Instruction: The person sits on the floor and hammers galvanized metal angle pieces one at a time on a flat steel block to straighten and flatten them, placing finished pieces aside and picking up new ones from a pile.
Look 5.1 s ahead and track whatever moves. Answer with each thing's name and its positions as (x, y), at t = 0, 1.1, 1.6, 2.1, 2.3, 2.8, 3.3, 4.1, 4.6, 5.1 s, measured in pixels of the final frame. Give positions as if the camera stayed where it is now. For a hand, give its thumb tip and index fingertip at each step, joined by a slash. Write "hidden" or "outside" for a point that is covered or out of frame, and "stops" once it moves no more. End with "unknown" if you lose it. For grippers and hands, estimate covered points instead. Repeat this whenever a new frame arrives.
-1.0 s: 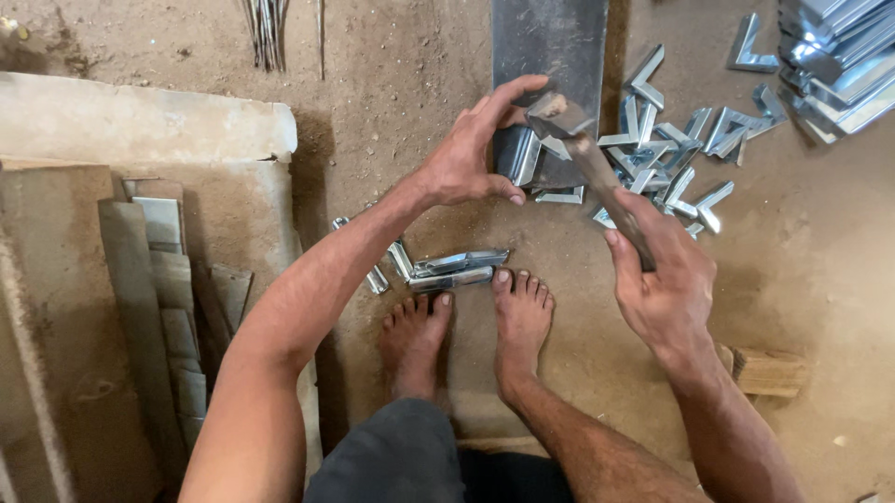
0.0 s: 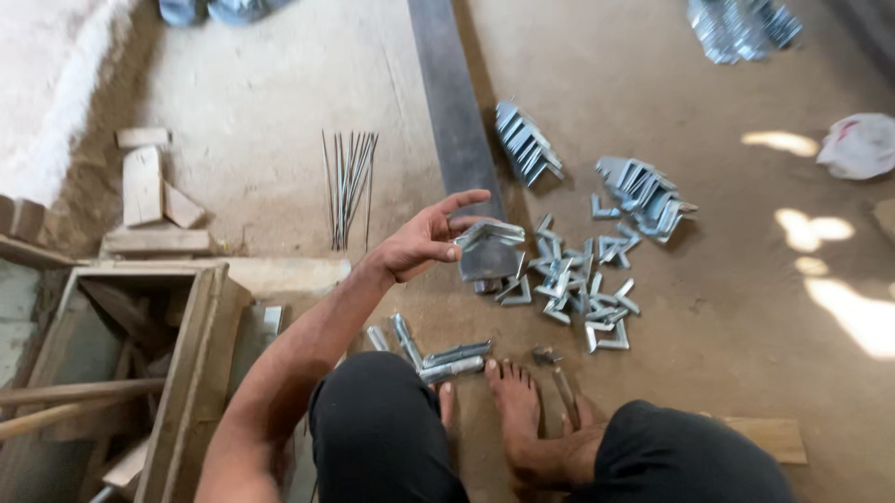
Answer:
steel hammer with wooden handle: (562, 383) hidden hidden (577, 382) (577, 382) (577, 382) (577, 382) (577, 382) (592, 391) (581, 374)
galvanized L-shaped metal angle piece: (487, 229) (561, 235) (554, 237) (577, 269) (591, 281) (579, 278) (558, 272) (475, 270) (467, 254) (469, 256)
left hand: (457, 259)/(484, 195) (537, 234)/(563, 215) (531, 249)/(561, 227) (548, 307)/(573, 255) (569, 323)/(593, 268) (554, 321)/(575, 270) (529, 311)/(555, 265) (495, 325)/(511, 322) (501, 332)/(521, 323) (484, 272)/(484, 254)

